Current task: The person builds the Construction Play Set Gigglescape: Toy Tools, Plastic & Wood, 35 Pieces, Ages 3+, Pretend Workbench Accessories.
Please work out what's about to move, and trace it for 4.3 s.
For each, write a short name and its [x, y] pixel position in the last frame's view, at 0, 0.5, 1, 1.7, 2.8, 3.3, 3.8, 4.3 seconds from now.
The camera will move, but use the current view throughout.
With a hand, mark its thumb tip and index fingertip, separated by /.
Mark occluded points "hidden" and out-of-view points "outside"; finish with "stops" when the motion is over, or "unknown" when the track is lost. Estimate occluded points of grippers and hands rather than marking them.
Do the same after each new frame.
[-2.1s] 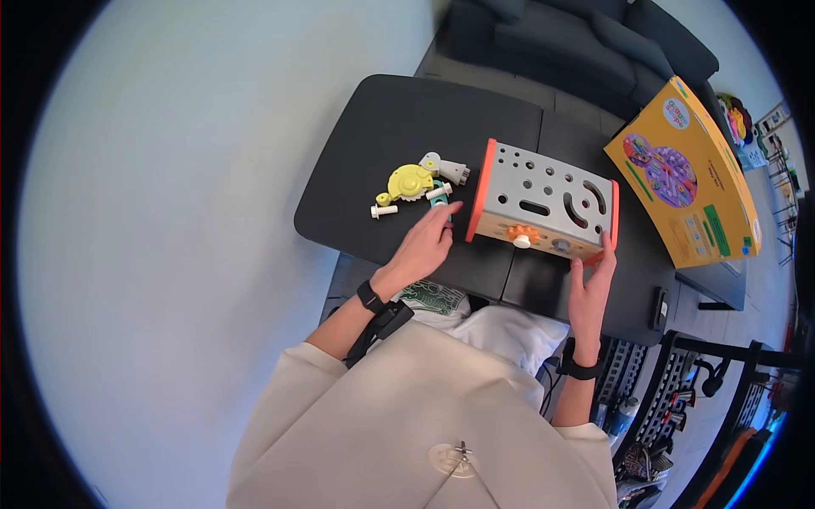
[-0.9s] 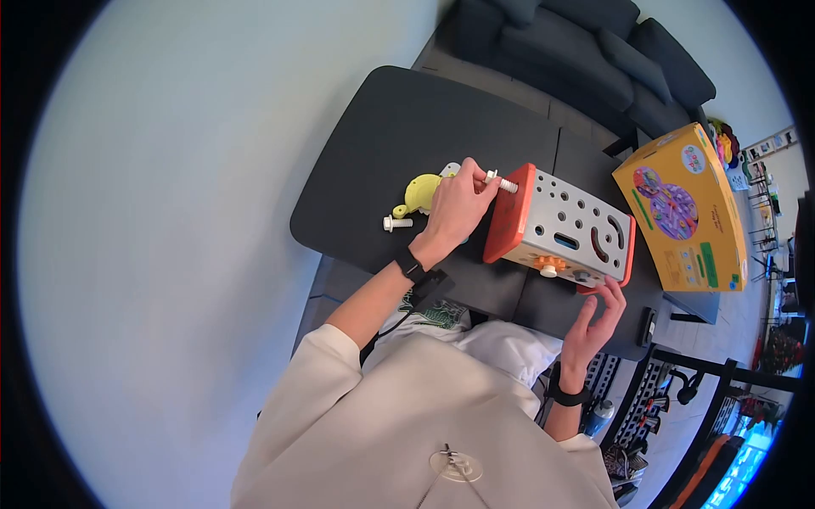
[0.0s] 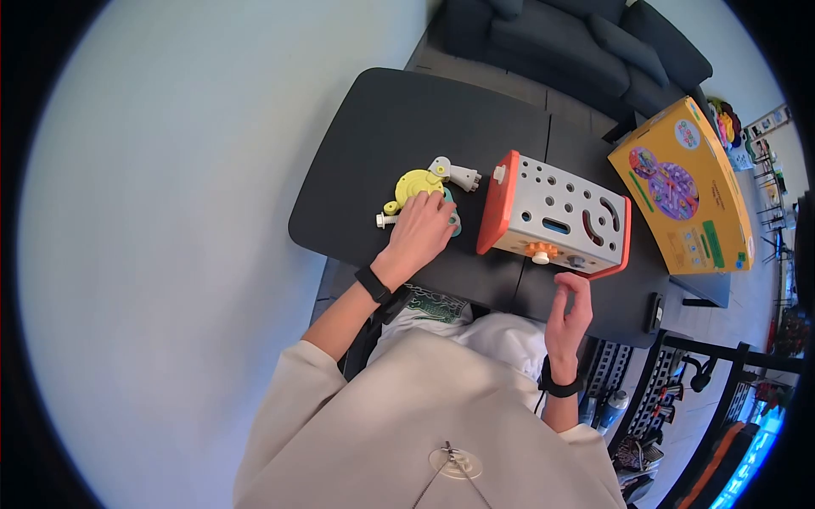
toy workbench with orange ends: [556, 216] [556, 216] [556, 216] [563, 220] [562, 236] [569, 228] [572, 232] [575, 235]
white plastic bolt: [499, 173] [499, 173] [499, 173] [502, 172] [486, 213] [489, 212] [503, 233] [503, 234]
white plastic nut: hidden [487, 276] [510, 289] [567, 275] [570, 274] [582, 261] [548, 251] [527, 238]
left hand: [450, 218]/[450, 205] [478, 280]/[484, 266] [501, 300]/[511, 269] [496, 182]/[500, 157] [472, 241]/[482, 200] [480, 241]/[485, 195] [490, 259]/[492, 215] [488, 252]/[496, 218]
right hand: [563, 286]/[561, 275] [500, 285]/[503, 274] [511, 289]/[508, 287] [571, 273]/[560, 263] [569, 273]/[562, 269] [583, 258]/[571, 255] [554, 247]/[549, 240] [536, 232]/[527, 231]

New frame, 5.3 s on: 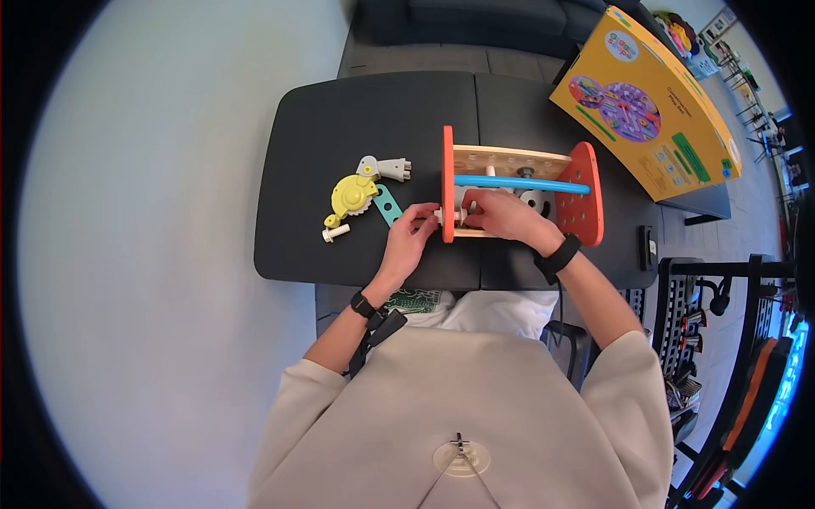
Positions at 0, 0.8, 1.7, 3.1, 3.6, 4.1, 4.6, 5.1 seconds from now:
toy workbench with orange ends: [520, 191] [520, 191] [520, 191] [520, 191] [520, 191] [526, 197] [531, 173] [508, 182]
white plastic bolt: [444, 216] [444, 221] [446, 222] [444, 223] [447, 226] [421, 154] stops
left hand: [434, 214]/[438, 204] [439, 219]/[438, 213] [440, 226]/[437, 220] [442, 228]/[439, 220] [440, 222]/[441, 208] [437, 173]/[454, 178] [447, 172]/[441, 147] [430, 229]/[419, 185]
right hand: [468, 216]/[467, 206] [469, 222]/[470, 214] [466, 218]/[470, 216] [458, 228]/[451, 220] [506, 224]/[507, 213] [608, 163]/[579, 181] [629, 180]/[603, 164] [576, 214]/[572, 209]

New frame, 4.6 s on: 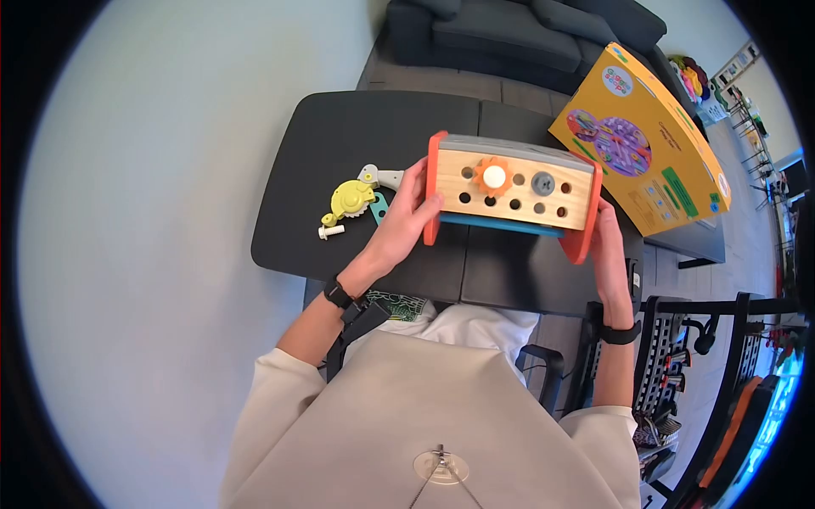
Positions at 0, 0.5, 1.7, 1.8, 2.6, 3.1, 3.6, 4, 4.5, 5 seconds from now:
toy workbench with orange ends: [513, 191] [494, 199] stops
white plastic bolt: [331, 230] [331, 230] [521, 212] [544, 211] [554, 214] [552, 217] [546, 217] [550, 216] stops
left hand: [436, 182]/[435, 161] [417, 236]/[412, 194] [520, 223]/[512, 204] [540, 215]/[533, 199] [533, 213]/[537, 197] [541, 217]/[541, 207] [544, 220]/[538, 210] [549, 225]/[541, 206] [555, 232]/[549, 207] [551, 227]/[550, 188]
right hand: [608, 204]/[586, 190] [557, 236]/[555, 232] [557, 230]/[550, 214] [561, 224]/[554, 207] [566, 214]/[557, 202] [577, 219]/[558, 212] [580, 222]/[554, 215] [563, 217]/[563, 210] [557, 214]/[559, 203] [563, 218]/[556, 199]

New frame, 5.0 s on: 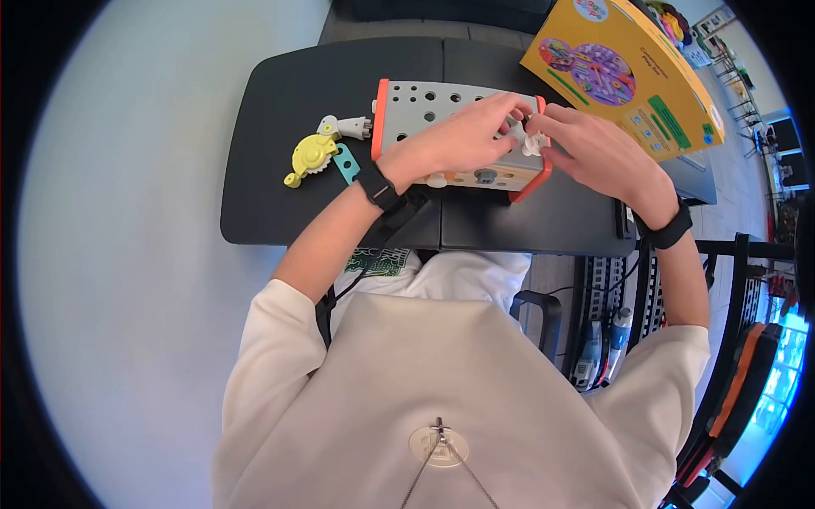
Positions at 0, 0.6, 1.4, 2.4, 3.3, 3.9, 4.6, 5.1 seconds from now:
left hand: [530, 153]/[525, 112] [527, 156]/[535, 94] [521, 149]/[525, 71] [522, 150]/[519, 76] [514, 150]/[522, 80] [499, 146]/[521, 82] [414, 123]/[423, 81] [308, 165]/[283, 134]
right hand: [543, 142]/[533, 122] [543, 146]/[543, 131] [540, 141]/[555, 141] [537, 143]/[538, 130] [515, 142]/[535, 139] [535, 155]/[552, 145] [523, 149]/[544, 144] [512, 104]/[532, 96]

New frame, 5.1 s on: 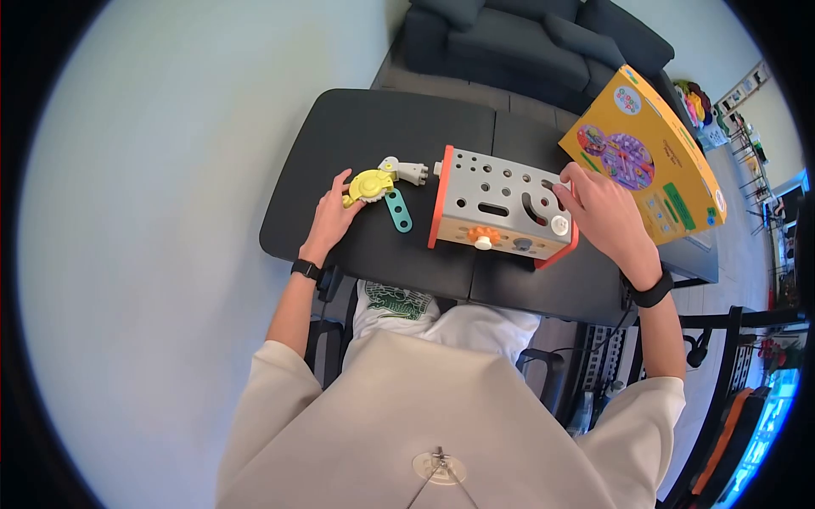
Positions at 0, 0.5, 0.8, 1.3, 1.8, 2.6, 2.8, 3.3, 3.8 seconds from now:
yellow and gray toy circular saw: [374, 183] [396, 117] [452, 123] [469, 155] [477, 163] stops
teal three-hole strip: [399, 210] [399, 210] [399, 210] [399, 210] [399, 210] [392, 221] [387, 209] [469, 209] [471, 209]
left hand: [363, 200]/[346, 165] [369, 133]/[360, 96] [411, 142]/[428, 98] [430, 180]/[467, 136] [391, 185]/[392, 160] [398, 229]/[394, 208] [398, 212]/[389, 199] [474, 224]/[474, 187] [466, 217]/[468, 181]
right hand: [558, 186]/[574, 182] [520, 153]/[527, 148] [475, 139]/[480, 105] [478, 148]/[473, 118] [482, 164]/[473, 124] [482, 169]/[477, 119] [486, 174]/[496, 134] [486, 200]/[492, 205] [486, 203]/[495, 199]

